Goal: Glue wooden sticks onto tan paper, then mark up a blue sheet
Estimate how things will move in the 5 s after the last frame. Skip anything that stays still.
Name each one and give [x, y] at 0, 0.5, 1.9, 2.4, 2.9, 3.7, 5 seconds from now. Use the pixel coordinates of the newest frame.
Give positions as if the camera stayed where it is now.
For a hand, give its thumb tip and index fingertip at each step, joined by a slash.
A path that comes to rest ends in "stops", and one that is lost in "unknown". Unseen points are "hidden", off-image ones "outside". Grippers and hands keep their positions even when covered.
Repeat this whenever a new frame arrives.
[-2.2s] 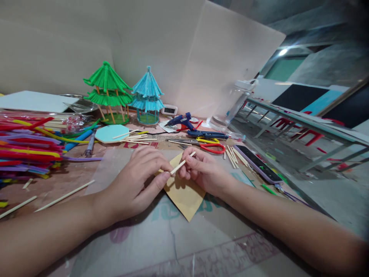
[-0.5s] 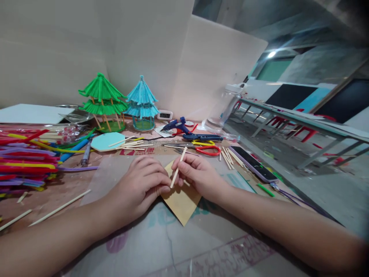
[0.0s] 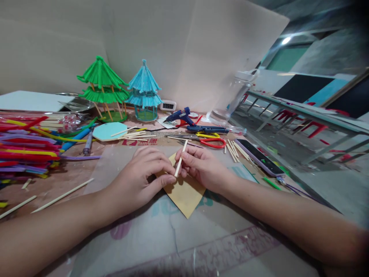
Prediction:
short wooden stick: [181, 158] [189, 152] [179, 159] [183, 151] [177, 165] [182, 157] [176, 166]
left hand: [175, 176]/[174, 182] [173, 181]/[170, 168] [171, 184]/[168, 170] [170, 183]/[168, 169] [172, 183]/[167, 173] [170, 168]/[173, 171] [169, 181]/[169, 170]
right hand: [181, 154]/[177, 160] [182, 149]/[187, 154] [176, 159]/[175, 165] [179, 152]/[179, 159] [175, 166]/[173, 171] [183, 145]/[182, 154] [173, 162]/[175, 171]

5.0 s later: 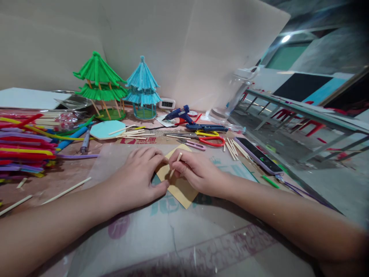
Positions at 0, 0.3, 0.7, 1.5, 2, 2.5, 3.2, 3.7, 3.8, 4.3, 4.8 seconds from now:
tan paper sheet: [182, 181] [182, 181] [182, 181] [182, 181] [190, 182] stops
short wooden stick: [175, 165] [180, 159] [178, 161] [179, 149] [179, 149] [185, 144] [181, 152] [185, 141] [184, 145] [189, 144] [182, 152]
left hand: [168, 179]/[168, 168] [167, 180]/[167, 168] [167, 180]/[167, 168] [168, 179]/[167, 167] [173, 184]/[173, 177] [173, 184]/[172, 175] [173, 184]/[172, 175] [172, 183]/[172, 175] [173, 183]/[171, 175] [173, 181]/[170, 170] [168, 166]/[172, 171]
right hand: [172, 161]/[174, 169] [178, 154]/[178, 160] [177, 155]/[176, 162] [179, 148]/[178, 153] [178, 144]/[179, 152] [183, 143]/[182, 149] [181, 145]/[180, 152] [184, 142]/[183, 148] [183, 144]/[182, 150] [189, 132]/[188, 141] [183, 141]/[182, 147]

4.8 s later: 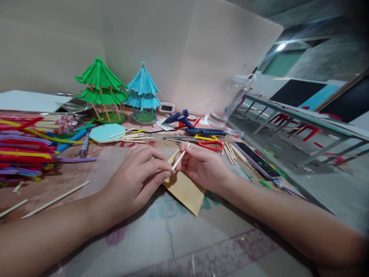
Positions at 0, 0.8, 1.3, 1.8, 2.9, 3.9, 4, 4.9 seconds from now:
short wooden stick: [180, 157] [178, 167] [184, 153] [178, 160] [175, 165] [181, 157] [180, 157] [180, 160]
left hand: [167, 171]/[171, 176] [168, 176]/[170, 182] [170, 185]/[170, 169] [170, 185]/[168, 173] [169, 186]/[169, 172] [166, 168]/[170, 173] [166, 169]/[169, 173] [168, 171]/[171, 176]
right hand: [182, 146]/[181, 152] [173, 171]/[173, 181] [181, 147]/[178, 146] [172, 161]/[172, 167] [169, 160]/[169, 166] [179, 147]/[181, 155] [180, 148]/[182, 155] [176, 160]/[172, 168]

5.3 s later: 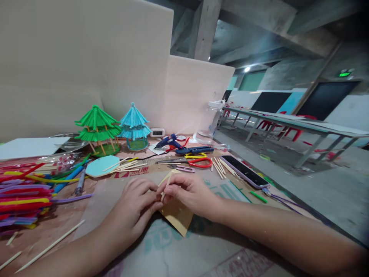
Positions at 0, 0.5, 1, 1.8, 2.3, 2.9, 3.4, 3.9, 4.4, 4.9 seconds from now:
short wooden stick: [168, 163] [168, 163] [168, 163] hidden hidden hidden [167, 159] [170, 190] [167, 191] [170, 182]
short wooden stick: hidden hidden hidden [187, 182] [186, 184] [185, 184] [185, 185] [181, 190] hidden hidden
left hand: [160, 200]/[163, 205] [118, 170]/[117, 175] [125, 163]/[126, 166] [164, 167]/[167, 168] [165, 164]/[161, 166] [164, 164]/[162, 165] [161, 160]/[158, 164] [160, 199]/[161, 204] [160, 202]/[162, 210] [160, 200]/[166, 205]
right hand: [162, 187]/[160, 198] [169, 165]/[168, 169] [176, 162]/[174, 169] [177, 160]/[177, 168] [175, 163]/[174, 167] [173, 164]/[172, 167] [175, 165]/[177, 173] [166, 191]/[160, 198] [161, 196]/[161, 205] [167, 173]/[166, 184]

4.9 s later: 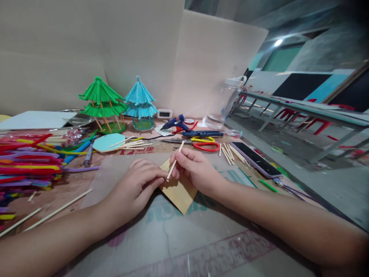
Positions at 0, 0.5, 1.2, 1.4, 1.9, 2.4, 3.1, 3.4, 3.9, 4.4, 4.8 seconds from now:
short wooden stick: [175, 161] [173, 157] [165, 161] [163, 162] [166, 159] [165, 161] [174, 147] [172, 150] [164, 162] [158, 173] [163, 168]
left hand: [164, 177]/[169, 183] [164, 187]/[163, 172] [164, 189]/[162, 175] [164, 189]/[162, 176] [164, 189]/[162, 176] [165, 189]/[162, 176] [164, 189]/[164, 174] [165, 189]/[164, 174] [165, 189]/[163, 175] stops
right hand: [172, 151]/[171, 163] [169, 158]/[175, 159] [166, 167]/[167, 173] [165, 167]/[166, 173] [167, 163]/[167, 168] [166, 166]/[167, 170] [181, 141]/[179, 151] [179, 144]/[178, 152] [168, 161]/[170, 168] [164, 172]/[165, 178] [165, 169]/[163, 173]

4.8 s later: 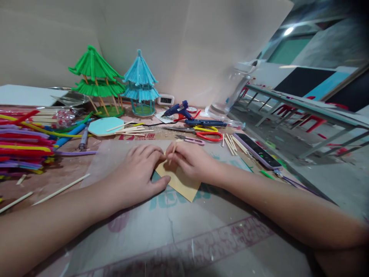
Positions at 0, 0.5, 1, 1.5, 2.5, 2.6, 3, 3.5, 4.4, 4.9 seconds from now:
short wooden stick: [172, 153] [171, 153] [173, 148] [171, 161] [170, 156] [169, 164] [170, 170] [169, 171] [181, 147] [182, 143]
short wooden stick: hidden hidden hidden hidden [183, 171] [179, 177] [180, 183] hidden hidden [188, 168]
left hand: [169, 175]/[165, 164] [169, 175]/[165, 165] [168, 175]/[165, 161] [168, 175]/[164, 166] [162, 148]/[161, 150] [163, 149]/[165, 152] [169, 156]/[167, 167] [172, 157]/[163, 168] [171, 164]/[174, 172] [171, 174]/[168, 155]
right hand: [169, 156]/[167, 160] [168, 157]/[166, 161] [171, 150]/[168, 155] [168, 162]/[167, 166] [168, 160]/[174, 159] [164, 164]/[167, 167] [168, 169]/[167, 176] [164, 172]/[165, 179] [178, 141]/[177, 148] [174, 144]/[179, 147]

